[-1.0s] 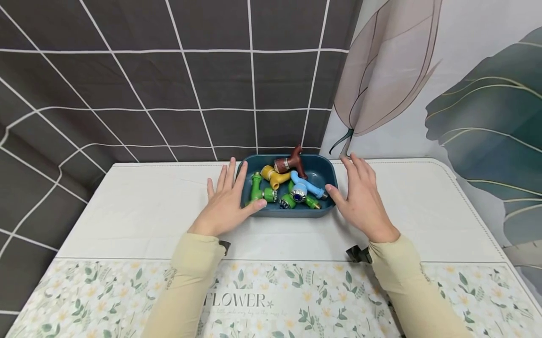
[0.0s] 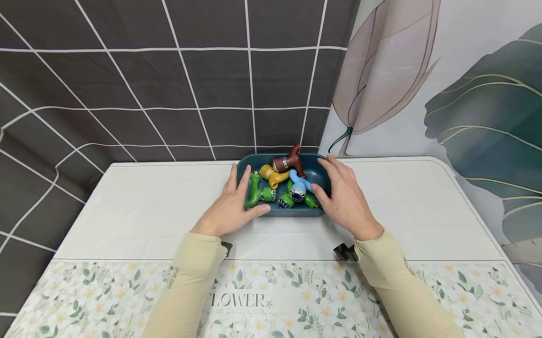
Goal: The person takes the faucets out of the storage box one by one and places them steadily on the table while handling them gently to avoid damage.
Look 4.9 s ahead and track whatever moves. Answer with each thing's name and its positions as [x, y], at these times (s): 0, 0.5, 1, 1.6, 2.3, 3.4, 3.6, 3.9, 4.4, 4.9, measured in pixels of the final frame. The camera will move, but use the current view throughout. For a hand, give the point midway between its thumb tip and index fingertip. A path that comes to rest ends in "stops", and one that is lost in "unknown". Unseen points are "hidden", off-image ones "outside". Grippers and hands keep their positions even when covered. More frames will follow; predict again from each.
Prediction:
light blue faucet: [302, 186] [302, 186] [300, 184] [298, 184] [299, 185] [302, 181] [302, 179] [303, 175] [302, 171] [313, 164]
right hand: [319, 173] [310, 175] [298, 182] [296, 187] [295, 190] [303, 184] [303, 183] [304, 180] [306, 177] [316, 170]

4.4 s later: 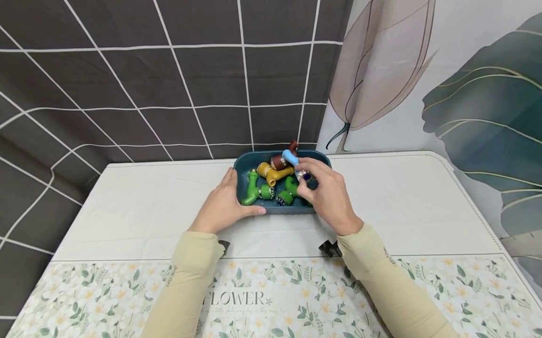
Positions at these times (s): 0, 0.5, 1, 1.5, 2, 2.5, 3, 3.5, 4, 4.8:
light blue faucet: [299, 168] [309, 161] [320, 158] [329, 154] [339, 155] [346, 155] [350, 156] [350, 159] [349, 163] [346, 168]
right hand: [303, 174] [313, 167] [323, 162] [333, 159] [343, 158] [348, 157] [353, 159] [353, 164] [351, 169] [349, 175]

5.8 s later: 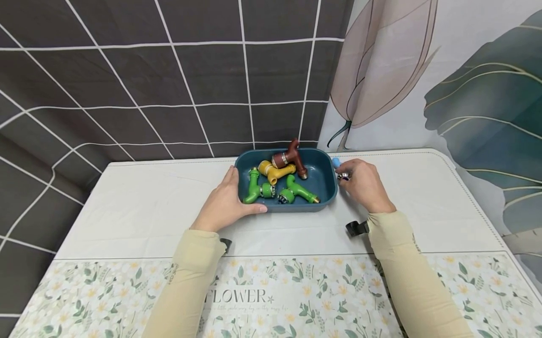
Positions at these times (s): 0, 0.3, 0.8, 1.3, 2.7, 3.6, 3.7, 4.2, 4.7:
right hand: [345, 176] [344, 178] [345, 178] [345, 179] [345, 177] [348, 157] [349, 154] [345, 151] [324, 163]

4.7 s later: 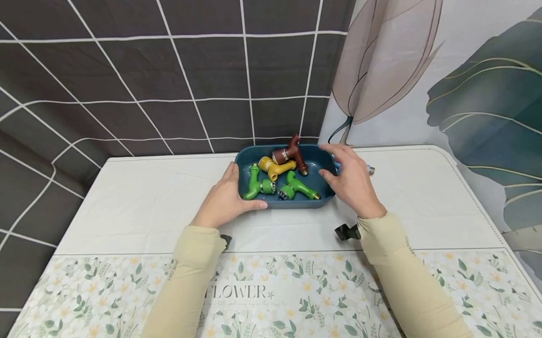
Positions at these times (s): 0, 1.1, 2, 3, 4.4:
right hand: [325, 159] [305, 184] [303, 191] stops

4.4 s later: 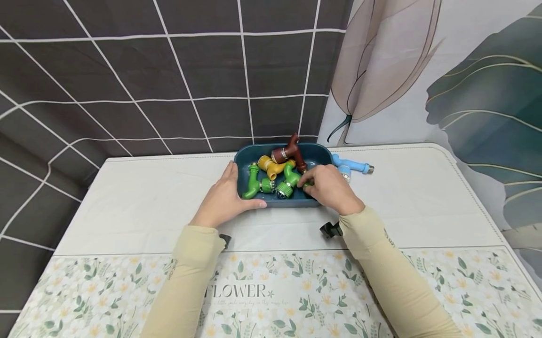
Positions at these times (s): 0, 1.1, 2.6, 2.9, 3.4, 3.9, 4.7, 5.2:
green faucet with brass tip: [293, 179] [297, 168] [313, 156] [317, 155] [322, 153] [326, 153] [336, 152] [343, 152]
right hand: [305, 188] [311, 178] [330, 167] [334, 165] [340, 163] [343, 164] [353, 162] [360, 161]

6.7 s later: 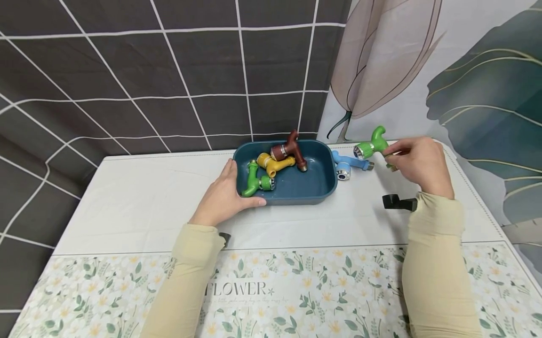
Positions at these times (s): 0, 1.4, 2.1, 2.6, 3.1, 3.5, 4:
green faucet with brass tip: [377, 145] [394, 148] [395, 150] [394, 154] stops
right hand: [390, 155] [405, 158] [406, 160] [406, 163] stops

